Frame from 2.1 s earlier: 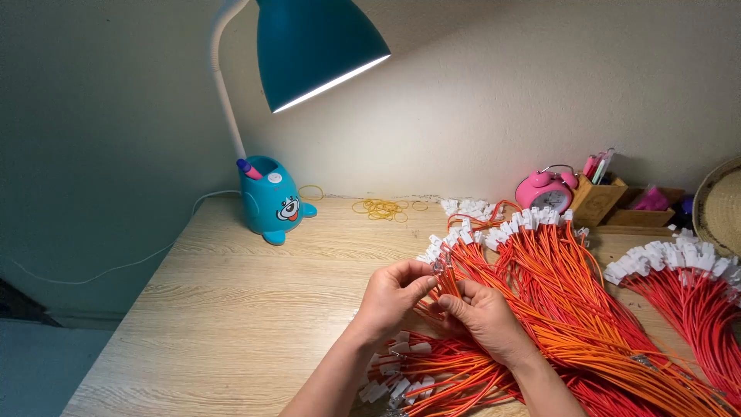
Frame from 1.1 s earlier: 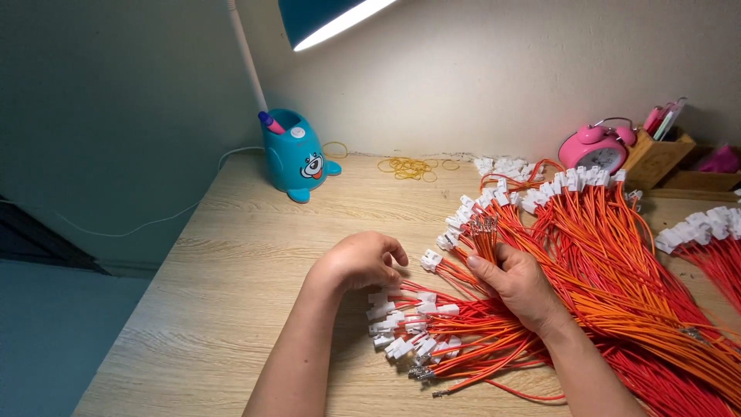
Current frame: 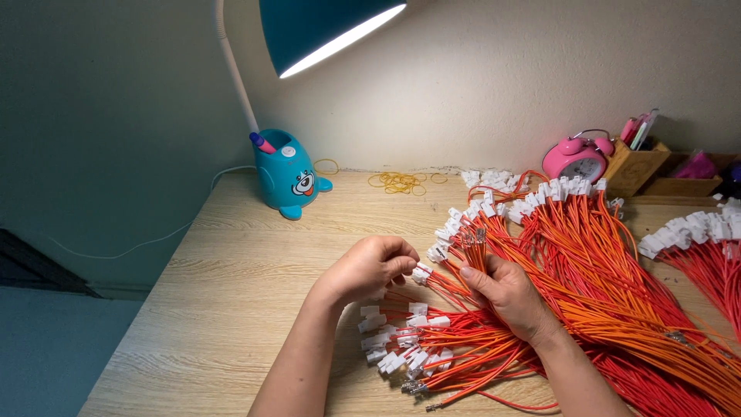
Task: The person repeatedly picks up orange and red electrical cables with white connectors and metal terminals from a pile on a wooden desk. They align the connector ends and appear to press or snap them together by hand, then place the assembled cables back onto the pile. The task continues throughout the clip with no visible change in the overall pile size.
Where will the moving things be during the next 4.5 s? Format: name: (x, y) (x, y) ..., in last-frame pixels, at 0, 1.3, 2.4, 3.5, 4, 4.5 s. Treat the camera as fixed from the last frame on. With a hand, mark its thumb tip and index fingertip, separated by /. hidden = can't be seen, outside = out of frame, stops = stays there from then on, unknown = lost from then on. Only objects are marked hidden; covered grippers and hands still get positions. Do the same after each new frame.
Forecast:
bundle of orange wires with metal terminals: (475, 254) (475, 255) (486, 248) stops
red cable with white connector: (420, 273) (443, 272) (436, 250) stops
left hand: (413, 265)/(415, 267) (448, 266)/(444, 266) (435, 250)/(441, 234) (443, 249)/(439, 233) (446, 251)/(441, 236) (443, 250)/(440, 239)
right hand: (448, 259)/(466, 286) (464, 272)/(470, 288) (470, 262)/(482, 284) (471, 261)/(476, 276) (470, 261)/(474, 277) (463, 262)/(463, 271)

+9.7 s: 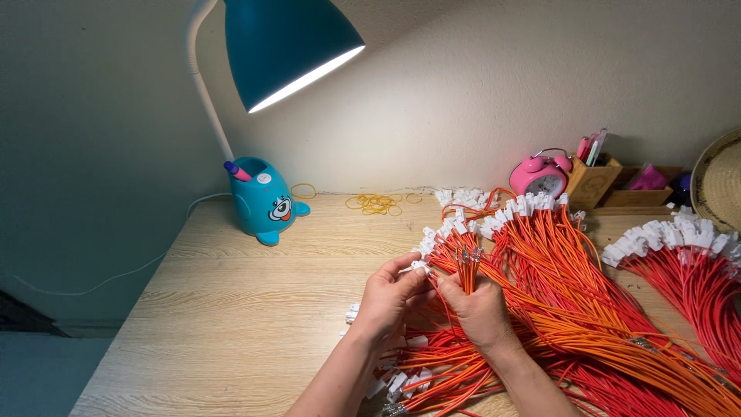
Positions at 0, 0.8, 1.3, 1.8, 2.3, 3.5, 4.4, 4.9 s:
bundle of orange wires with metal terminals: (468, 273) (468, 275) (468, 277) (468, 274) (462, 274) (468, 272) (453, 270) (452, 272)
red cable with white connector: (420, 268) (429, 275) (424, 272) (420, 268) (419, 267) (430, 274) (407, 281) hidden
left hand: (425, 270)/(421, 256) (422, 267)/(426, 260) (416, 268)/(421, 261) (419, 266)/(419, 255) (420, 266)/(419, 255) (428, 273)/(432, 258) (404, 266)/(404, 249) (422, 263)/(423, 263)
right hand: (441, 280)/(439, 297) (441, 282)/(436, 296) (441, 283)/(429, 286) (442, 280)/(439, 297) (440, 281)/(436, 282) (438, 276)/(439, 297) (437, 280)/(430, 275) (435, 284)/(429, 272)

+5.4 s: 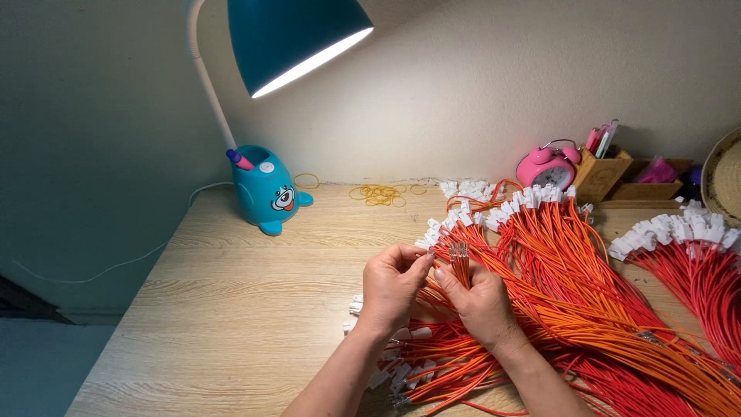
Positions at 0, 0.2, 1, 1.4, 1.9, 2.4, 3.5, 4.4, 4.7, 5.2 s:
bundle of orange wires with metal terminals: (460, 266) (462, 267) (436, 282) (431, 281) (455, 267) (455, 267) (460, 261) (466, 265) (465, 264) (456, 260)
red cable with white connector: hidden hidden (366, 304) (367, 303) (408, 263) (409, 261) (424, 261) (427, 262) (430, 265) (410, 262)
left hand: (431, 257)/(429, 257) (431, 267)/(425, 257) (371, 309)/(369, 305) (371, 314)/(366, 301) (399, 256)/(408, 246) (404, 256)/(412, 247) (415, 258)/(420, 249) (422, 258)/(426, 250) (426, 260)/(429, 253) (404, 258)/(404, 244)
right hand: (440, 273)/(436, 270) (431, 270)/(433, 277) (415, 289)/(416, 301) (418, 286)/(423, 297) (439, 274)/(446, 290) (439, 274)/(443, 290) (441, 269)/(447, 297) (442, 268)/(455, 296) (443, 268)/(454, 296) (441, 271)/(439, 277)

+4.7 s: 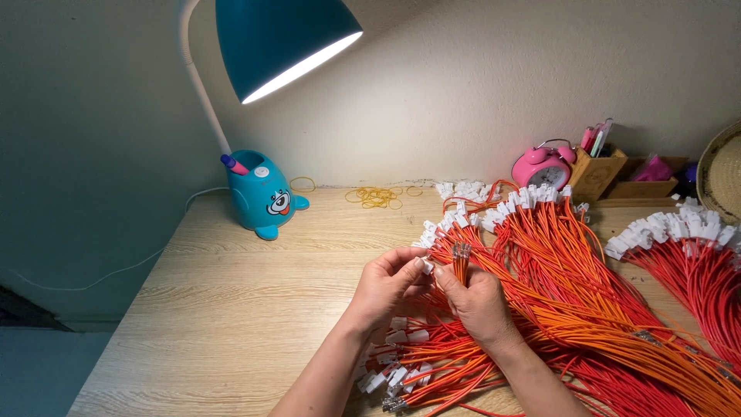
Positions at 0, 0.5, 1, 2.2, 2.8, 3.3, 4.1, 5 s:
bundle of orange wires with metal terminals: (461, 265) (452, 261) (443, 269) (435, 275) (438, 269) (439, 268) (448, 266) (451, 259)
red cable with white connector: (426, 266) (406, 263) hidden hidden hidden hidden hidden hidden
red cable with white connector: hidden hidden hidden (369, 292) (406, 261) (408, 264) (419, 271) (411, 271)
left hand: (422, 261)/(425, 254) (400, 259)/(400, 246) (422, 260)/(425, 265) (366, 295)/(369, 290) (397, 261)/(401, 254) (402, 260)/(404, 254) (419, 265)/(416, 258) (407, 269)/(411, 265)
right hand: (439, 269)/(450, 298) (438, 272)/(435, 278) (432, 281)/(432, 284) (420, 286)/(419, 301) (420, 277)/(424, 300) (424, 275)/(432, 297) (430, 275)/(443, 294) (427, 269)/(435, 279)

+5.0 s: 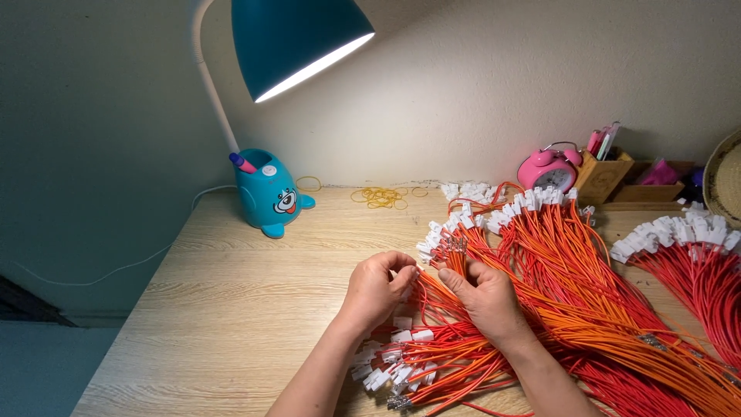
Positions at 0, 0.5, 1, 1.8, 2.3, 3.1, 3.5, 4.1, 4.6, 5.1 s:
bundle of orange wires with metal terminals: (456, 259) (445, 264) (445, 264) (442, 267) (453, 265) (448, 264) stops
red cable with white connector: hidden hidden (402, 323) (404, 320) (419, 280) (418, 277) (425, 280) (404, 289) stops
left hand: (412, 268)/(415, 265) (417, 262)/(424, 255) (411, 280)/(401, 273) (399, 326)/(401, 318) (414, 278)/(416, 273) (412, 272)/(415, 271) (418, 273)/(420, 272) (410, 260)/(411, 255) (421, 260)/(417, 266) (367, 320)/(360, 302)
right hand: (432, 269)/(439, 279) (434, 278)/(433, 279) (433, 273)/(440, 294) (430, 276)/(437, 295) (422, 276)/(437, 300) (438, 278)/(432, 284) (436, 281)/(431, 280) (439, 278)/(438, 279) (439, 277)/(443, 287) (432, 275)/(441, 301)

